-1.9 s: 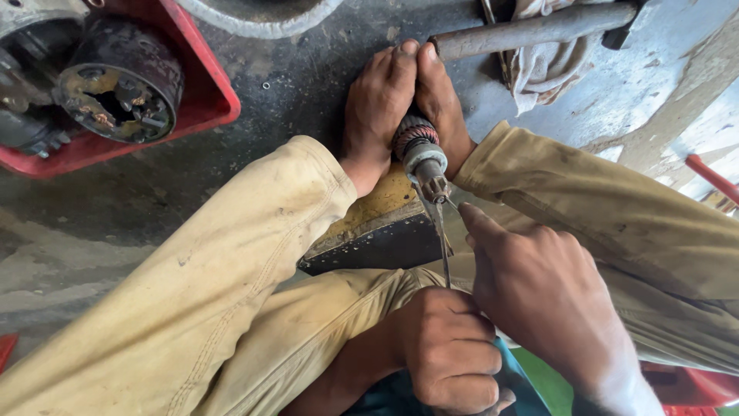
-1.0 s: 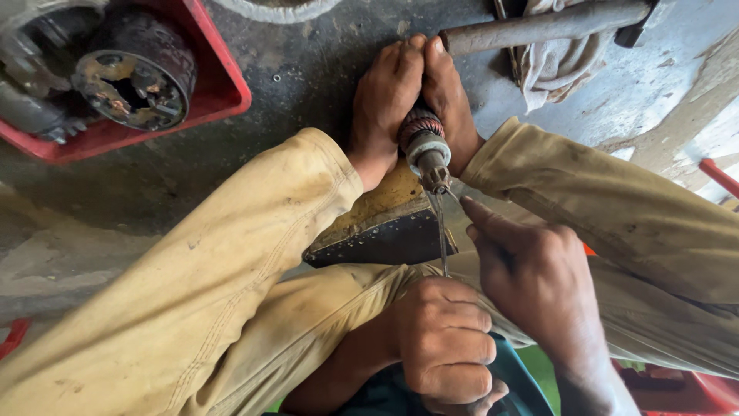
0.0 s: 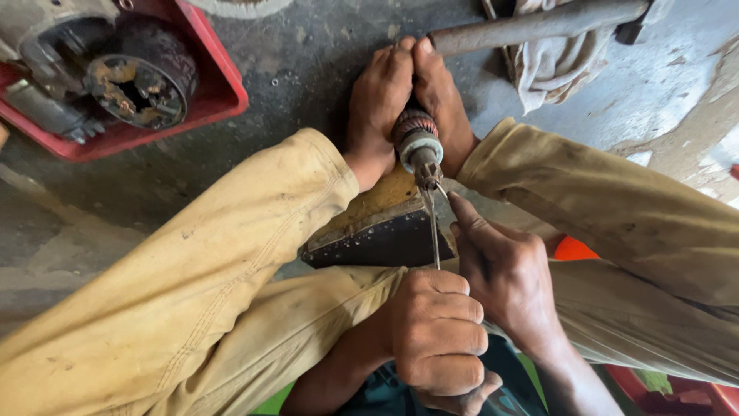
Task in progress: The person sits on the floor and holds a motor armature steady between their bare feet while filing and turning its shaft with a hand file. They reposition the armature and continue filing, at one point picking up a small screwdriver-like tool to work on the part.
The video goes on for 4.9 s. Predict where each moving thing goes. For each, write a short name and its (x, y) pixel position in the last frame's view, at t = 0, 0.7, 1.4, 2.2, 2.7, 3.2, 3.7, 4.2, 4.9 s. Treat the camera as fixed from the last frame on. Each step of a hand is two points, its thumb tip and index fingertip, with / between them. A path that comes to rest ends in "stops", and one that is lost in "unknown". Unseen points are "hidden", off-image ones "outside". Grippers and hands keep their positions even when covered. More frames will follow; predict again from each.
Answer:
long green-handled screwdriver: (438, 263) (446, 265) (448, 265) (439, 226) (428, 205) (417, 208) (405, 212) (393, 238) (399, 264)
small yellow screwdriver: (448, 198) (455, 200) (455, 193) hidden hidden hidden (473, 135) (512, 130) (517, 141)
left hand: (498, 369)/(447, 361) (502, 370)/(462, 362) (508, 375)/(464, 365) (476, 288)/(447, 282) (467, 198)/(463, 182) (429, 205)/(453, 106) (360, 217)/(359, 229) (343, 267)/(342, 265) (374, 291)/(391, 256)
right hand: (457, 237)/(454, 198) (462, 256)/(460, 201) (478, 229)/(455, 191) (438, 186)/(439, 144) (433, 135)/(432, 118) (438, 137)/(445, 131) (457, 145)/(480, 100) (494, 146)/(487, 114) (499, 155)/(490, 126)

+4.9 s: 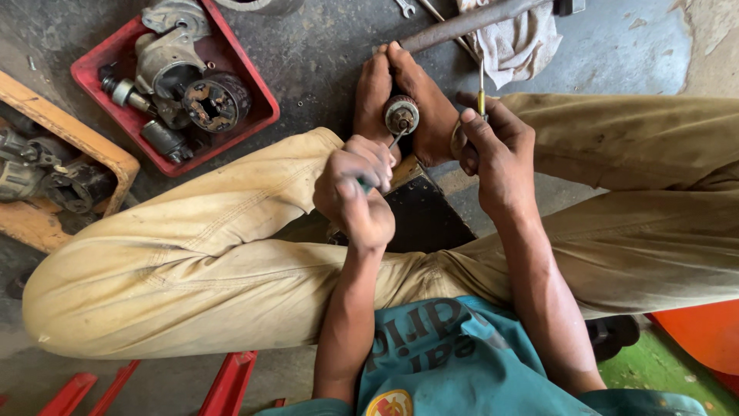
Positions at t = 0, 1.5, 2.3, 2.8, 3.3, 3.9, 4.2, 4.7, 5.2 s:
long green-handled screwdriver: (372, 171) (461, 229) (465, 235) (468, 232) (469, 233) (469, 229) (459, 220) (443, 208) (438, 209)
small yellow screwdriver: (482, 101) (471, 191) (458, 188) (453, 176) (455, 167) (449, 157) (446, 154) (435, 147) (433, 146)
left hand: (346, 179)/(372, 178) (406, 81)/(398, 56) (406, 83)/(401, 59) (407, 81)/(402, 56) (408, 82)/(404, 57) (408, 79)/(404, 56) (424, 80)/(400, 62) (501, 279)/(472, 273) (497, 273)/(455, 274)
right hand: (467, 112)/(459, 98) (466, 210)/(469, 181) (463, 216)/(457, 173) (465, 217)/(453, 169) (489, 221)/(454, 163) (486, 213)/(448, 155) (481, 204)/(448, 153) (467, 172)/(434, 146) (465, 165)/(437, 147)

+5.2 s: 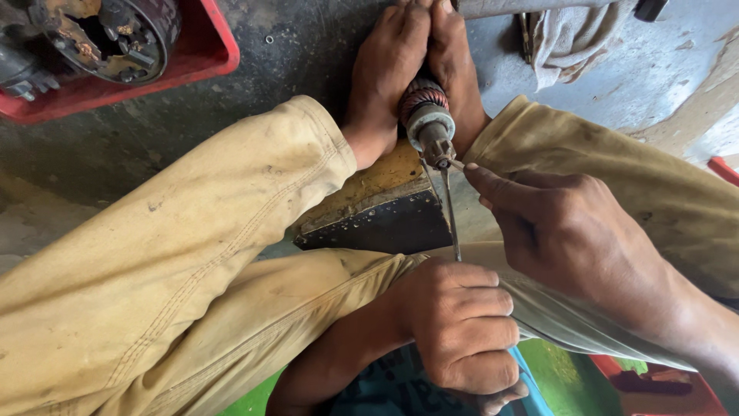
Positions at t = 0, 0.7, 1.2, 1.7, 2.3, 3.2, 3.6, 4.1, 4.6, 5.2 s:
long green-handled screwdriver: (457, 255) (455, 260) (449, 263) (448, 263) (457, 253) (448, 252) (444, 249) (442, 248) (440, 247) (435, 246)
left hand: (525, 367)/(474, 350) (511, 369)/(470, 358) (426, 46)/outside (424, 47)/(423, 6) (424, 32)/outside (423, 37)/(423, 5) (423, 41)/(423, 4) (423, 42)/(424, 3) (432, 60)/(424, 0) (433, 61)/outside
right hand: (499, 207)/(468, 171) (507, 207)/(472, 174) (511, 201)/(479, 176) (513, 220)/(477, 170) (501, 214)/(475, 169) (482, 210)/(461, 176) (482, 206)/(463, 171) (483, 211)/(464, 170) (479, 214)/(457, 171) (475, 219)/(453, 171)

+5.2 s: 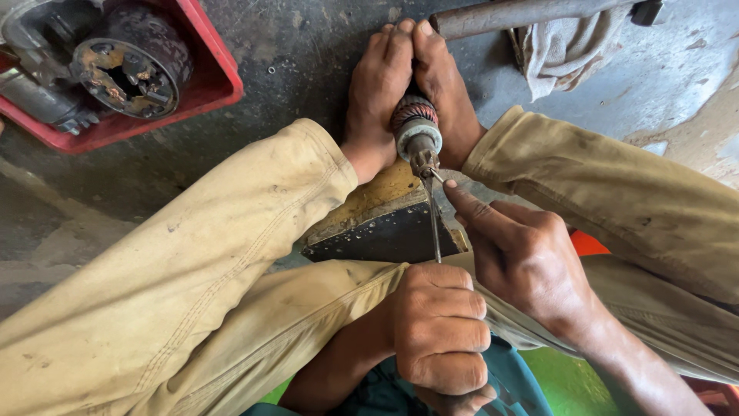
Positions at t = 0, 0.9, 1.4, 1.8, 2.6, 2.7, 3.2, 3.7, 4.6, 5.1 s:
motor armature: (417, 133) (417, 133) (417, 133) (417, 133) (417, 133) (417, 133) (417, 133) (417, 133) (421, 142) (426, 162)
long green-handled screwdriver: (439, 257) (457, 248) (457, 248) (457, 253) (449, 253) (450, 255) (448, 259) (446, 256) (432, 236) (397, 270)
small yellow screwdriver: (445, 183) (463, 177) (455, 176) (456, 176) (459, 174) (458, 176) (455, 177) (442, 168) (441, 147) (446, 173)
left hand: (431, 78)/(412, 21) (421, 46)/(421, 2) (422, 45)/(423, 9) (422, 35)/(426, 19) (424, 37)/(423, 7) (424, 37)/(422, 10) (425, 39)/(421, 15) (426, 45)/(422, 7) (457, 343)/(424, 319) (365, 366)/(368, 318)
right hand: (473, 231)/(448, 184) (490, 212)/(471, 179) (475, 208)/(464, 181) (482, 203)/(470, 175) (497, 228)/(468, 170) (494, 224)/(466, 169) (494, 226)/(464, 171) (485, 210)/(448, 160) (407, 177)/(370, 125) (365, 161)/(390, 113)

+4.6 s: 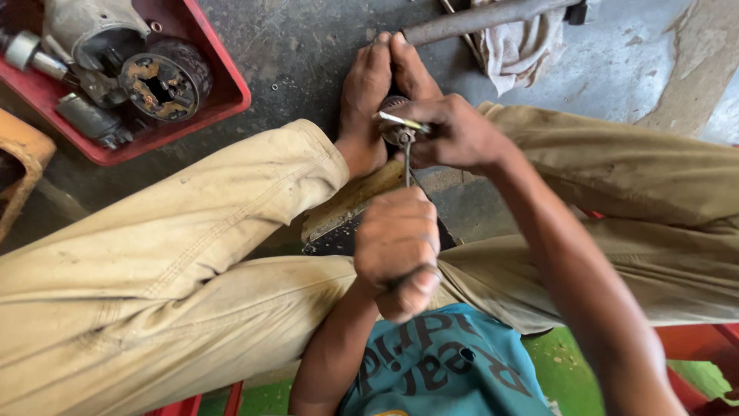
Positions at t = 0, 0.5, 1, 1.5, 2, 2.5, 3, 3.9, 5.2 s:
long green-handled screwdriver: (408, 185) (376, 205) (401, 210) (374, 215) (381, 211) (385, 211) (392, 219) (426, 200) (419, 216)
small yellow screwdriver: (413, 125) (421, 147) (414, 147) (419, 140) (418, 137) (418, 136) (418, 137) (421, 134) (432, 140)
left hand: (438, 274)/(411, 269) (350, 281)/(359, 270) (381, 289)/(376, 269) (364, 264)/(348, 236) (380, 268)/(364, 244) (383, 269)/(367, 247) (407, 262)/(392, 228) (430, 260)/(430, 251) (450, 292)/(427, 284)
right hand: (388, 156)/(352, 109) (350, 138)/(366, 96) (344, 131)/(361, 90) (354, 124)/(370, 88) (352, 126)/(367, 88) (354, 128)/(368, 91) (356, 129)/(367, 90) (364, 130)/(372, 86) (401, 152)/(398, 110)

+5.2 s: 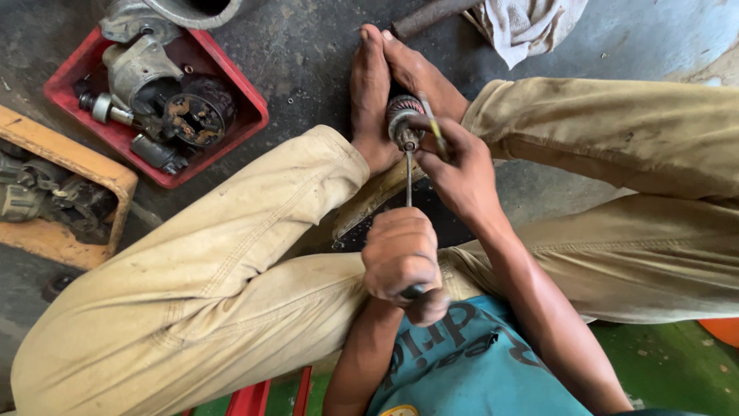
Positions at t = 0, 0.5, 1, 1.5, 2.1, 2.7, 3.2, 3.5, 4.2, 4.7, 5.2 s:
small yellow screwdriver: (434, 127) (445, 187) (448, 187) (439, 167) (435, 161) (438, 165) (440, 168) (439, 170) (438, 174) (435, 172) (430, 168)
left hand: (439, 275)/(425, 269) (442, 296)/(437, 280) (457, 300)/(441, 287) (461, 297)/(445, 286) (444, 294)/(430, 286) (449, 294)/(436, 291) (449, 297)/(440, 291) (449, 294)/(433, 290) (450, 296)/(433, 289) (442, 297)/(428, 290) (427, 288)/(417, 289)
right hand: (404, 143)/(397, 103) (449, 209)/(440, 189) (450, 206)/(444, 185) (451, 196)/(447, 162) (443, 178)/(446, 173) (445, 188)/(443, 160) (450, 192)/(444, 162) (446, 194)/(442, 163) (445, 203)/(441, 169) (440, 204)/(437, 167) (439, 198)/(432, 165)

